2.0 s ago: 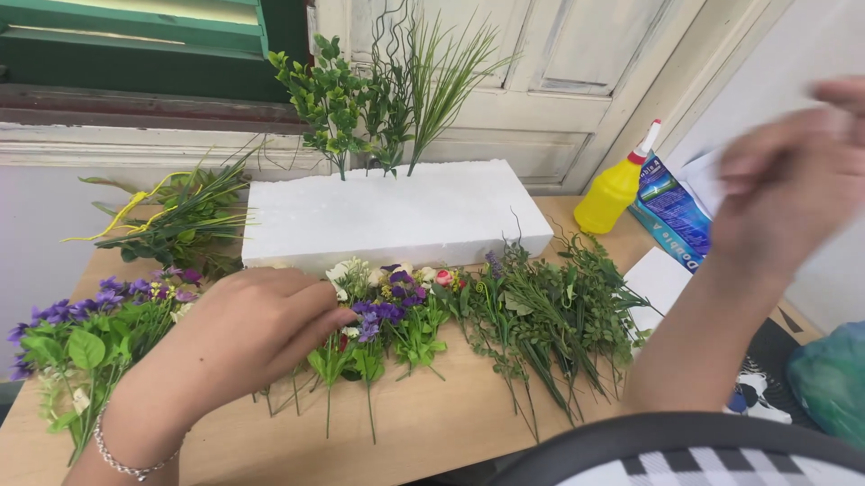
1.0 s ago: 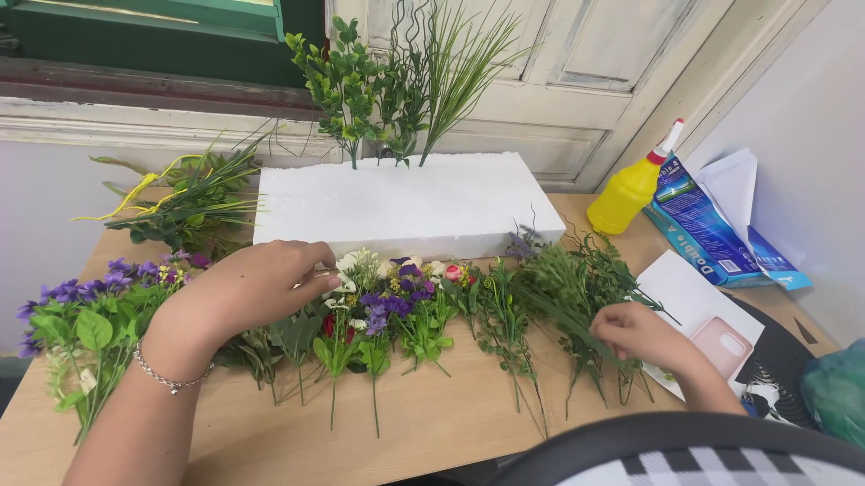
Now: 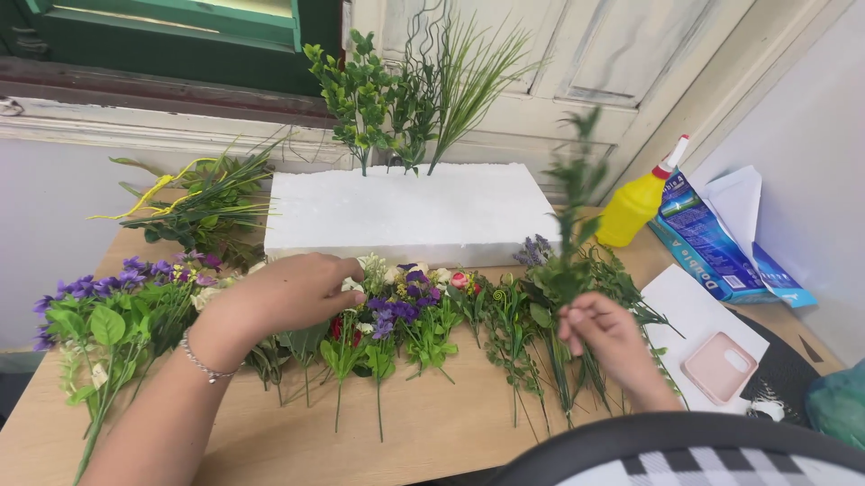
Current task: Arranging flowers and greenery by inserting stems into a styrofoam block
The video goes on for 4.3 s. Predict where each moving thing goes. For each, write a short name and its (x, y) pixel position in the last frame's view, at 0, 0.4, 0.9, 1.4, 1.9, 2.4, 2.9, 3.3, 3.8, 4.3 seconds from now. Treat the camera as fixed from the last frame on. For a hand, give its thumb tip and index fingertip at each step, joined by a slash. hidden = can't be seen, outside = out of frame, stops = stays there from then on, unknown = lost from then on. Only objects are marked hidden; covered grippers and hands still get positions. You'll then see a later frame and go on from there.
dark green leafy sprig: (574, 203) (426, 231) (473, 189) (495, 121) (490, 116) (488, 114) (485, 126) stops
dark green grass-blade sprig: hidden (479, 352) (479, 352) (479, 352) (479, 352) (479, 352) (479, 352) (479, 352) (475, 341) (465, 289)
left hand: (360, 296)/(355, 286) (429, 287)/(423, 255) (418, 273)/(403, 216) (400, 262)/(397, 222) (395, 257)/(399, 227) (399, 264)/(408, 250) (405, 278)/(412, 268) (398, 298)/(401, 286) (383, 344)/(382, 317) (432, 324)/(412, 333)
right hand: (572, 316)/(564, 317) (440, 350)/(438, 342) (435, 249)/(434, 253) (460, 161)/(467, 163) (460, 161)/(467, 163) (457, 163)/(464, 165) (454, 170)/(464, 164) (493, 225)/(493, 224) (491, 344)/(486, 335) (501, 269)/(488, 267)

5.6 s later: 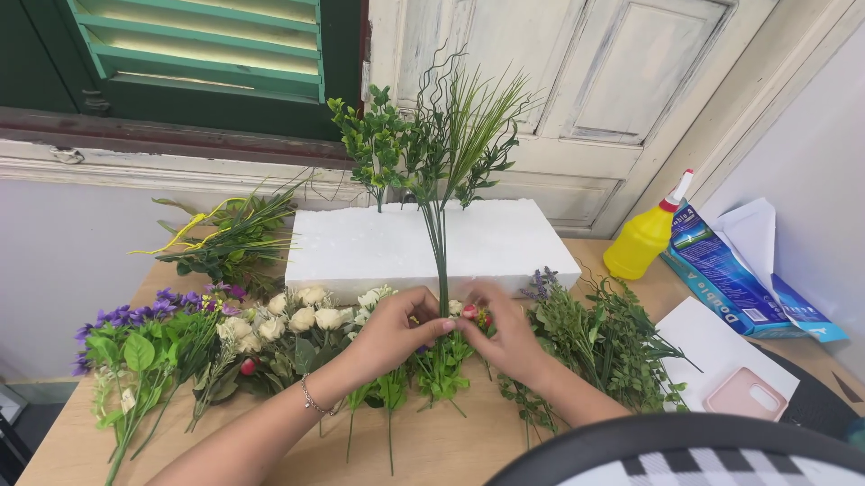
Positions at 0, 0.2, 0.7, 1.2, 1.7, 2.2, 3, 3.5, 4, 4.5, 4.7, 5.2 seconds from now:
dark green grass-blade sprig: (437, 243) (430, 246) (438, 273) (481, 245) (451, 266) (428, 265) (459, 265) (469, 271) (455, 261) (472, 259) (568, 209) (525, 168)
left hand: (450, 326)/(443, 324) (449, 322)/(439, 320) (449, 323)/(436, 327) (452, 312)/(451, 310) (451, 322)/(448, 319) (444, 314)/(448, 316) (449, 326)/(449, 322) (445, 325)/(448, 322) (447, 313)/(442, 307) (450, 315)/(447, 309) (436, 306)/(440, 300) (401, 292)/(411, 291)
right hand: (454, 321)/(455, 293) (435, 355)/(435, 349) (446, 338)/(447, 337) (458, 327)/(454, 326) (448, 346)/(446, 343) (455, 338)/(452, 333) (452, 341)/(449, 337) (451, 343)/(446, 337) (442, 348)/(438, 340) (450, 329)/(449, 325) (494, 253)/(497, 245) (488, 201)/(494, 206)

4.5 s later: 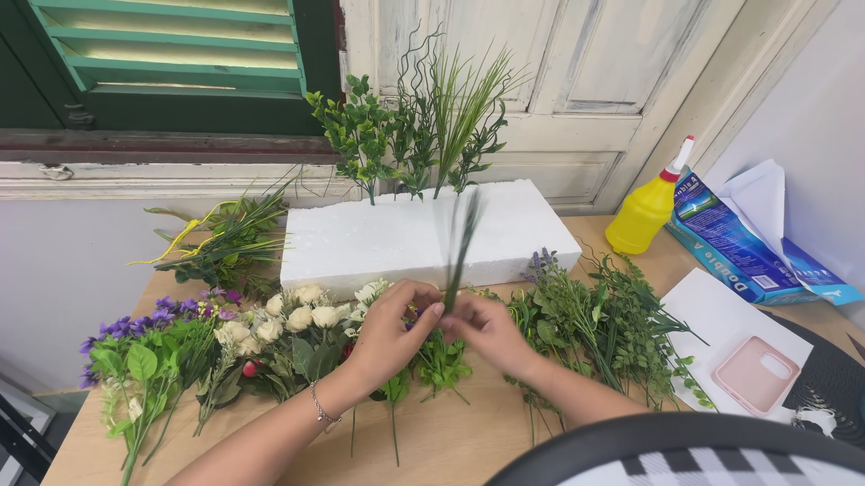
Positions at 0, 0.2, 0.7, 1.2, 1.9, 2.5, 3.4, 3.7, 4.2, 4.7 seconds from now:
dark green grass-blade sprig: (458, 247) (557, 188) (517, 148) (497, 145) (500, 144) (494, 145) (473, 144) (473, 144) (487, 143) (513, 159)
left hand: (440, 306)/(438, 300) (425, 297)/(429, 292) (384, 287)/(396, 284) (372, 283)/(384, 283) (374, 282)/(387, 283) (375, 286)/(388, 287) (372, 275)/(386, 276) (374, 283)/(387, 283) (360, 275)/(375, 272) (358, 272)/(371, 272)
right hand: (444, 319)/(443, 315) (486, 239)/(488, 230) (481, 185)/(488, 189) (473, 192)/(480, 196) (469, 194)/(474, 201) (474, 193)/(474, 197) (520, 200)/(519, 194) (507, 203)/(505, 203) (473, 190)/(474, 189) (473, 189)/(478, 192)

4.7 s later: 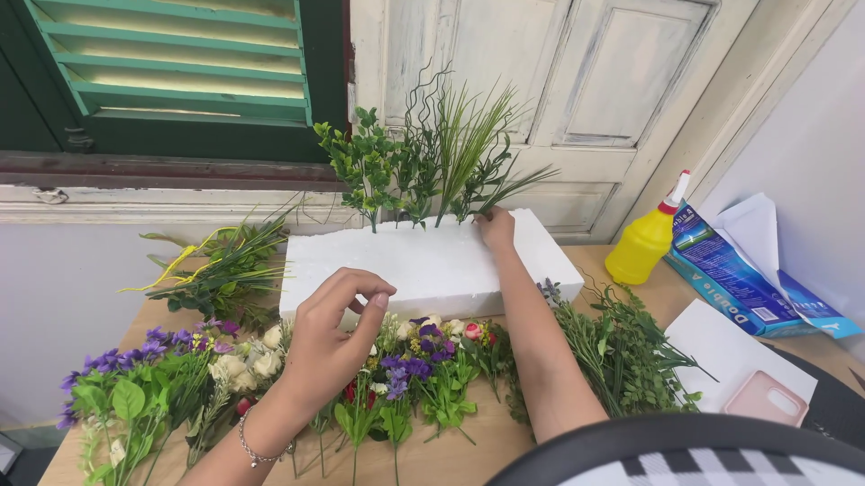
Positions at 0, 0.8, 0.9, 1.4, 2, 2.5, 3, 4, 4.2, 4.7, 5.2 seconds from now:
dark green grass-blade sprig: (516, 186) (524, 197) (524, 196) (505, 181) (506, 181) (499, 177) (489, 180) stops
lavender sprig: (565, 313) (565, 313) (565, 313) (565, 313) (565, 313) (565, 313) (565, 313) (566, 309) (584, 293) (682, 215) (574, 181)
left hand: (380, 298)/(392, 297) (384, 301)/(396, 301) (386, 302)/(398, 302) (392, 306)/(402, 308) (393, 309)/(404, 310) (393, 310)/(404, 310) (381, 304)/(395, 303) (397, 318)/(409, 316) (400, 324)/(411, 323) (406, 336)/(412, 330) (341, 305)/(334, 290)
right hand: (476, 214)/(481, 217) (487, 209)/(482, 223) (489, 208)/(480, 222) (475, 208)/(480, 215) (478, 214)/(478, 213) (480, 215)/(478, 215) (543, 255)/(542, 246) (611, 341)/(607, 356) (626, 329)/(619, 340) (622, 276)/(611, 266) (523, 195)/(521, 194)

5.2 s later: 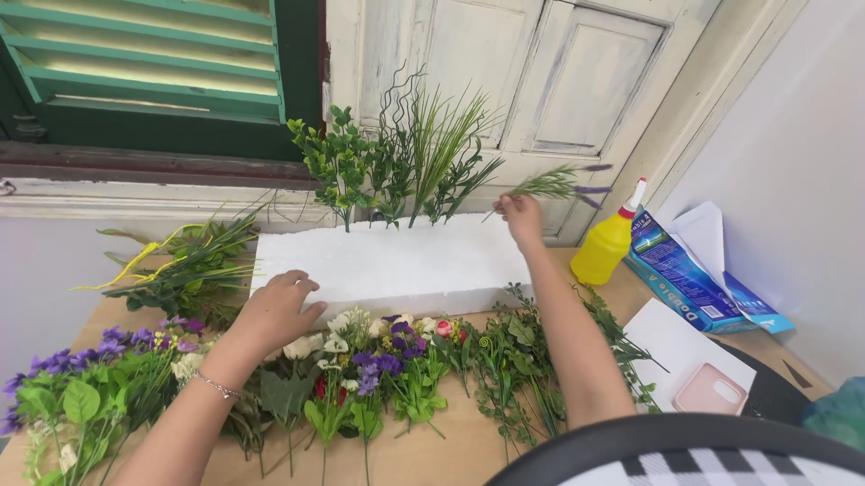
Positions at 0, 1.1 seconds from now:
lavender sprig: (554, 184) (528, 150)

